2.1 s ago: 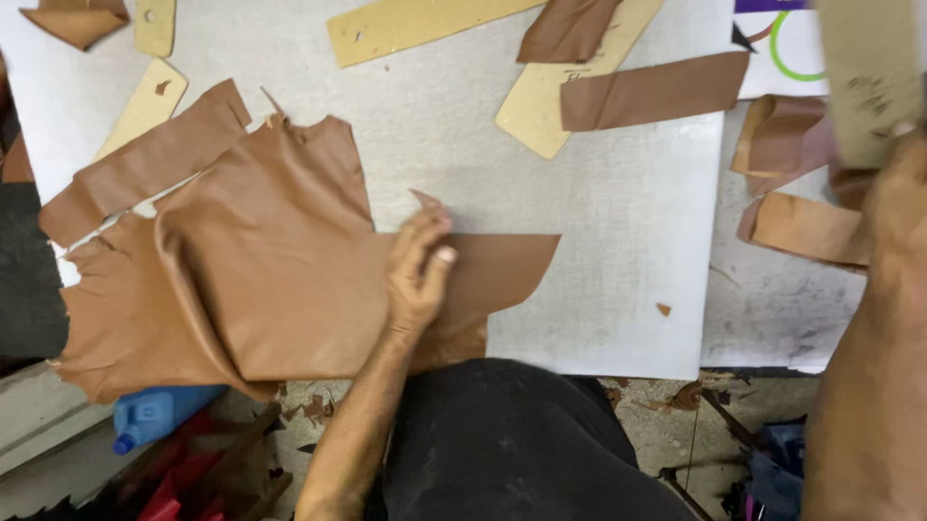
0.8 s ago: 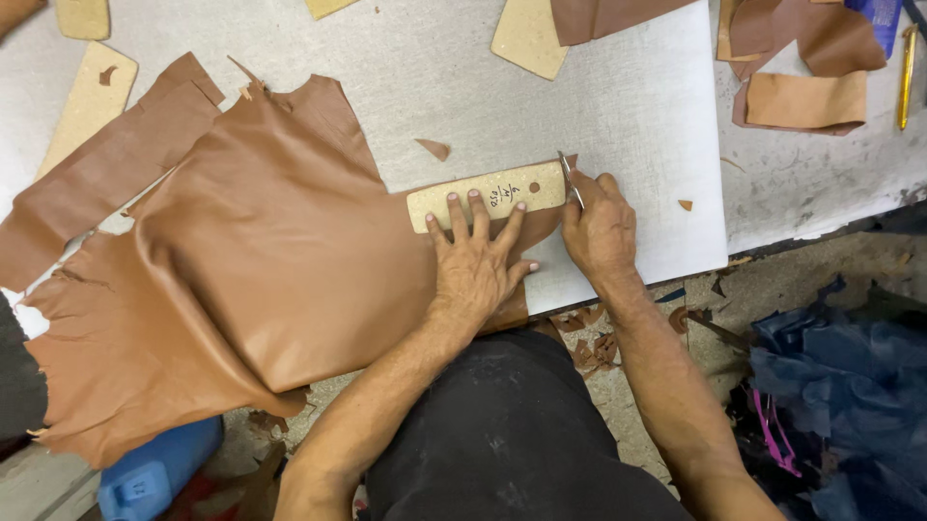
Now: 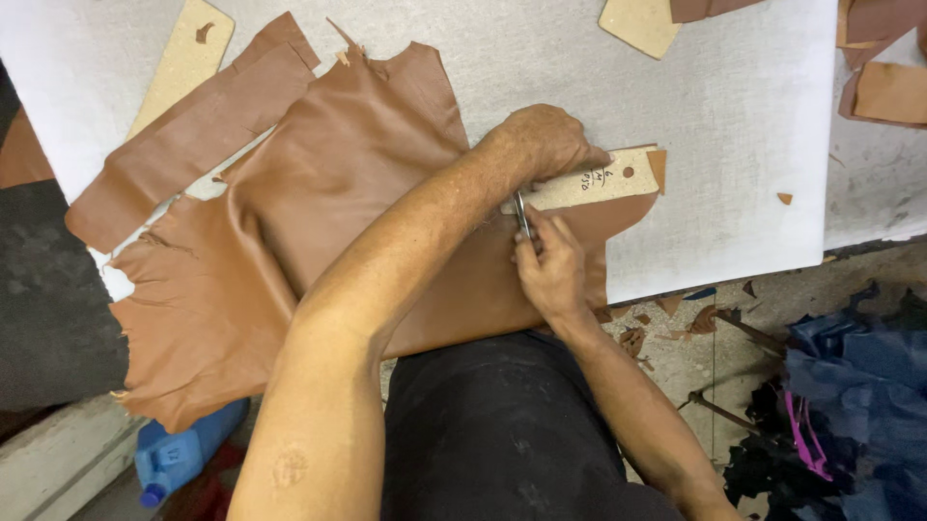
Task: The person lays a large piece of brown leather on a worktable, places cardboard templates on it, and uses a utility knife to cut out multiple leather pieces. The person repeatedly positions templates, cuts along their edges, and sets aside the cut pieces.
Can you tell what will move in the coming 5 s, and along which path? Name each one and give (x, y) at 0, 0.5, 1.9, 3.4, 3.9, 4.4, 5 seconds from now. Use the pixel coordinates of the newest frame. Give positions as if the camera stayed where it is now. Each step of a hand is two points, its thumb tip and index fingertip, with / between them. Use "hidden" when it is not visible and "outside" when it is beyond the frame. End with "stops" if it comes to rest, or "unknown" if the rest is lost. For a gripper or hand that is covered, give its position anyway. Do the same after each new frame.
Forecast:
large brown leather hide: (340, 239) (340, 239) (340, 239) (340, 239) (340, 239) (371, 174) (341, 149)
metal utility knife: (521, 217) (518, 256) (511, 230) (610, 167) (619, 140) (603, 142) (594, 139)
narrow cardboard template with hole: (582, 179) (582, 185) (557, 194) (449, 97) stops
short brown leather strip: hidden hidden hidden hidden (543, 178) (560, 172) (562, 162)
left hand: (560, 166)/(607, 164) (581, 173)/(589, 174) (535, 179)/(577, 177) (456, 174)/(458, 153) (485, 215)/(464, 187) (496, 216)/(476, 202) (433, 220)/(426, 218)
right hand: (524, 239)/(525, 209) (518, 265)/(517, 239) (546, 247)/(519, 226) (602, 179)/(622, 175) (619, 154)/(638, 127) (631, 137)/(633, 142) (608, 152)/(613, 147)

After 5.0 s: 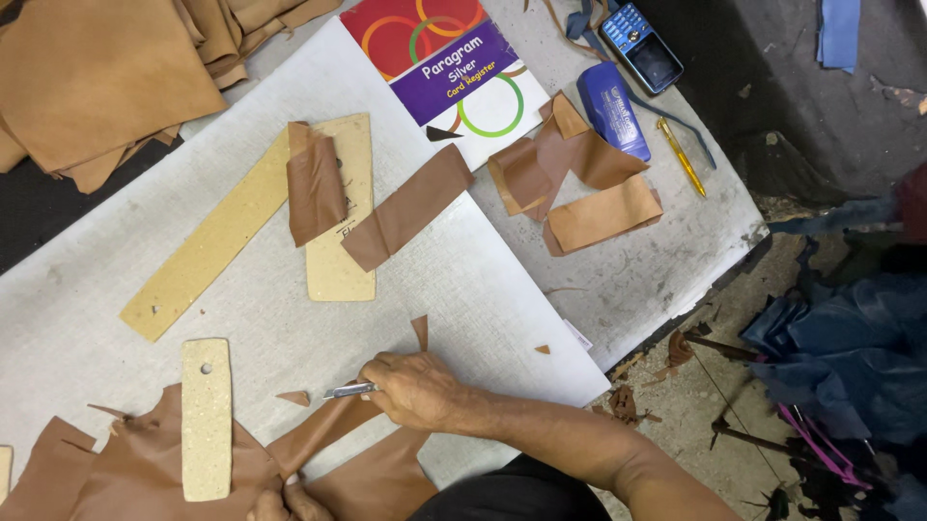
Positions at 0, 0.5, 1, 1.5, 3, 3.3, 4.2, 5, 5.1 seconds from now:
large brown leather hide: (167, 475) (193, 488) outside outside outside stops
metal utility knife: (350, 389) (338, 393) (368, 374) (332, 475) (433, 426) (490, 357) (646, 274) (487, 434) (509, 415)
short brown leather strip: (326, 427) (324, 419) (324, 432) (306, 426) stops
brown leather strip with tan back: hidden hidden hidden hidden (460, 384) (426, 395) (420, 381) (448, 374) (448, 374)
leather strip with tan suede back: (604, 214) (604, 214) (604, 214) (604, 214) (604, 214) (604, 214) (590, 265) (482, 464) (488, 470)
left hand: (292, 479)/(285, 480) (295, 464)/(291, 461) (299, 484)/(279, 469) (303, 489)/(289, 480) (398, 459)/(378, 412) (394, 428)/(401, 419) (355, 419)/(367, 410) (452, 466)/(463, 434) (446, 477)/(451, 442)
right hand: (367, 393)/(375, 383) (371, 382)/(361, 373) (399, 396)/(381, 367) (373, 501)/(339, 469) (455, 392)/(434, 384) (474, 363)/(468, 340) (621, 286)/(633, 267) (490, 434)/(486, 426) (488, 433)/(489, 425)

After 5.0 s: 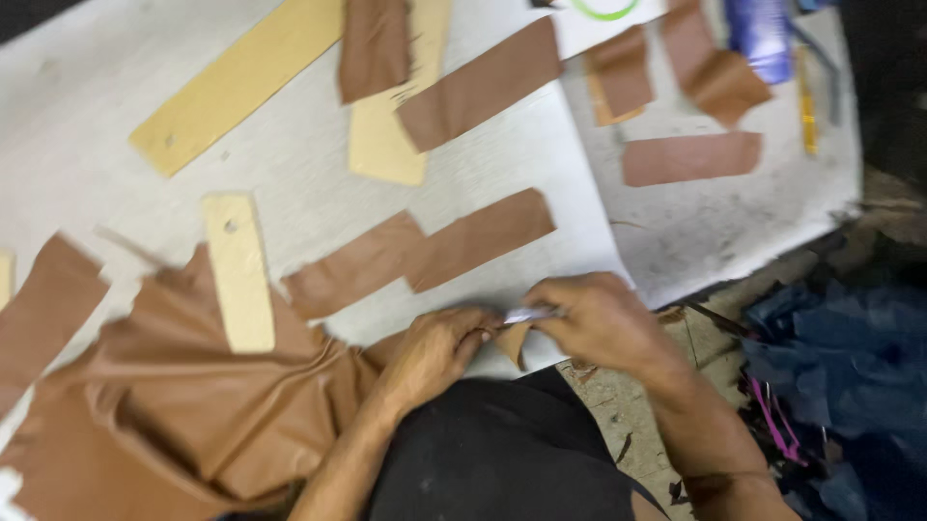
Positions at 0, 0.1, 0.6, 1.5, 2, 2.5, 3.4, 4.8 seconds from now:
large brown leather hide: (181, 412) (181, 412) (181, 412) (181, 412) (181, 412) (181, 412) (181, 412) (174, 500)
metal utility knife: (529, 314) (556, 298) (522, 256) (535, 237) (500, 252) (416, 237) (466, 296) (469, 353)
narrow cardboard template with hole: (239, 272) (239, 272) (239, 272) (239, 272) (239, 272) (239, 272) (198, 284) (202, 316)
short brown leather strip: (352, 266) (352, 266) (352, 266) (352, 266) (352, 266) (313, 287) hidden hidden
brown leather strip with tan back: (481, 240) (481, 240) (481, 240) (461, 257) (428, 297) (362, 288) (264, 203) (264, 203)
leather strip with tan suede back: (513, 340) (519, 346) (475, 331) (475, 331) (475, 331) (475, 331) (457, 327) hidden
left hand: (489, 340)/(500, 311) (481, 350)/(486, 317) (415, 331)/(426, 318) (382, 302)/(367, 300) (350, 336)/(346, 343) (296, 323)/(278, 308) (226, 329)/(218, 315) outside
right hand: (532, 315)/(527, 306) (531, 314)/(531, 305) (510, 274)/(519, 256) (525, 252)/(540, 236) (475, 262)/(484, 249) (402, 260)/(413, 239) (474, 293)/(477, 274) (458, 364)/(476, 361)

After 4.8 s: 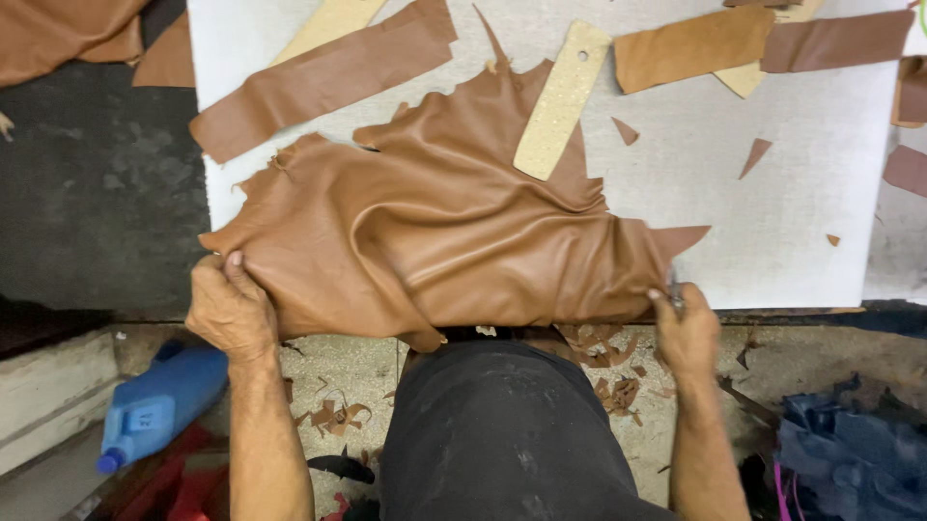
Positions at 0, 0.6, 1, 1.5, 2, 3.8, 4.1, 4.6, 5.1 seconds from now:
large brown leather hide: (442, 224) (441, 249) (444, 249) (438, 243) (447, 261) (422, 278) stops
metal utility knife: (675, 289) (687, 315) (664, 322) (656, 318) (655, 307) (833, 248) (570, 288) (576, 246) (592, 257)
narrow cardboard template with hole: (562, 100) (562, 100) (562, 100) outside (470, 40) stops
wide cardboard template with handwriting: (749, 72) (749, 72) (749, 72) (749, 72) (749, 72) (824, 74) (510, 240) (518, 205) (522, 210)
thin pointed leather sliver: (491, 39) (491, 39) (491, 39) outside (427, 28) stops
left hand: (228, 256)/(213, 265) (272, 271)/(260, 260) (523, 241)/(487, 169) (543, 31)/outside (469, 153)/(458, 148) (430, 252)/(392, 213) (477, 285)/(462, 248) (534, 265)/(527, 207) (533, 278)/(524, 214)
right hand: (658, 295)/(670, 303) (665, 324)/(679, 328) (644, 324)/(658, 334) (647, 318)/(652, 318) (649, 307)/(653, 304) (880, 198)/(862, 191) (576, 294)/(554, 267) (601, 256)/(592, 217) (591, 257)/(591, 228)

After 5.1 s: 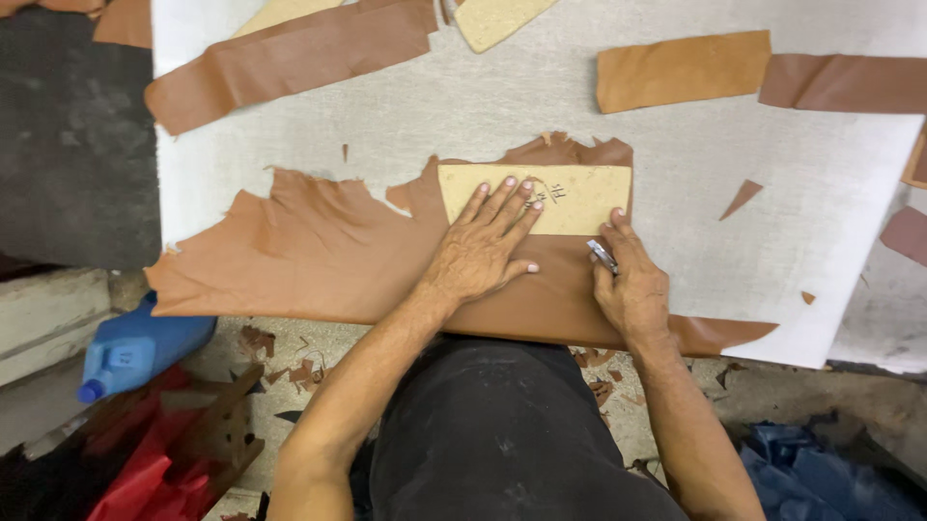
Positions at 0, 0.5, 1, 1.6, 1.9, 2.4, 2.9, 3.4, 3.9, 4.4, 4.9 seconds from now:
metal utility knife: (603, 256) (651, 234) (466, 160) (651, 169) (621, 221) (470, 219) (484, 261) (469, 240) (662, 245) (605, 170) (623, 214)
wide cardboard template with handwriting: (536, 200) (543, 196) (538, 196) (556, 191) (549, 189) (544, 190) (545, 186) (535, 194) (528, 187) (515, 171) (528, 171)
left hand: (538, 271)/(538, 203) (551, 273)/(546, 208) (547, 255)/(527, 209) (540, 250)/(526, 198) (501, 193)/(509, 192) (547, 181)/(517, 179) (504, 186)/(550, 175) (460, 190)/(542, 184) (474, 189)/(533, 172) (491, 198)/(578, 165) (476, 209)/(492, 159)
right hand: (601, 256)/(606, 226) (647, 241)/(642, 208) (502, 178)/(475, 150) (688, 186)/(658, 163) (638, 246)/(636, 223) (467, 219)/(466, 204) (485, 278)/(485, 254) (494, 266)/(477, 237) (676, 259)/(664, 242) (603, 208)/(611, 176) (615, 230)/(635, 216)

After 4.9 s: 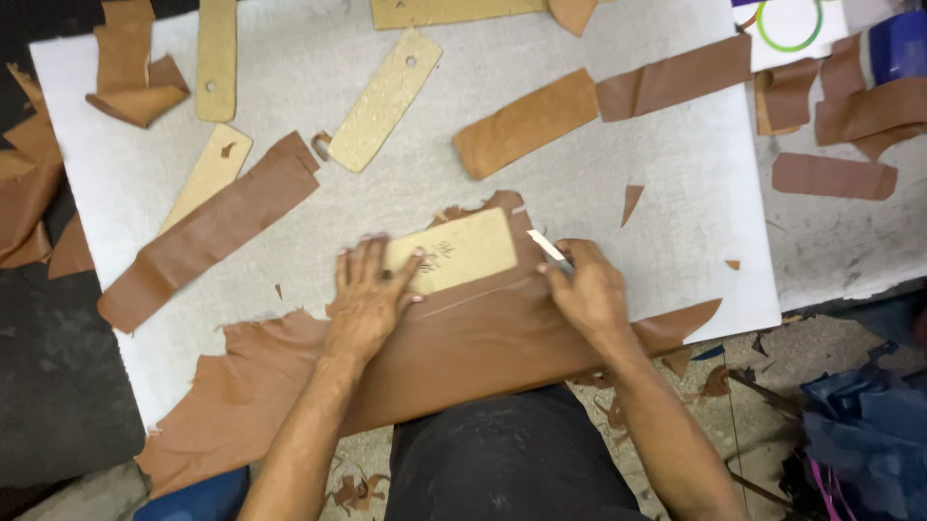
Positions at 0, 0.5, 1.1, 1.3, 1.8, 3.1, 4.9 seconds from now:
metal utility knife: (549, 249) (500, 240) outside (617, 25) (610, 206) hidden (645, 310)
wide cardboard template with handwriting: (437, 255) (307, 201) (307, 201) (307, 201) (307, 201) (319, 230) outside
wide folded brown leather piece: (574, 13) (574, 13) outside outside (548, 243) hidden hidden
wide rectangular brown leather piece: hidden (457, 262) (524, 209) (523, 219) (497, 216) hidden hidden
ragged leather offcut: (485, 207) (485, 207) (467, 196) (454, 188) (430, 141) (430, 141) hidden
left hand: (421, 295)/(418, 248) (401, 279)/(393, 264) (437, 266)/(431, 242) (468, 248)/(458, 217) (504, 289)/(495, 284) (292, 216)/(279, 216) outside
right hand: (548, 266)/(561, 247) (517, 245)/(519, 239) outside (639, 24)/(629, 11) (610, 208)/(598, 197) unknown

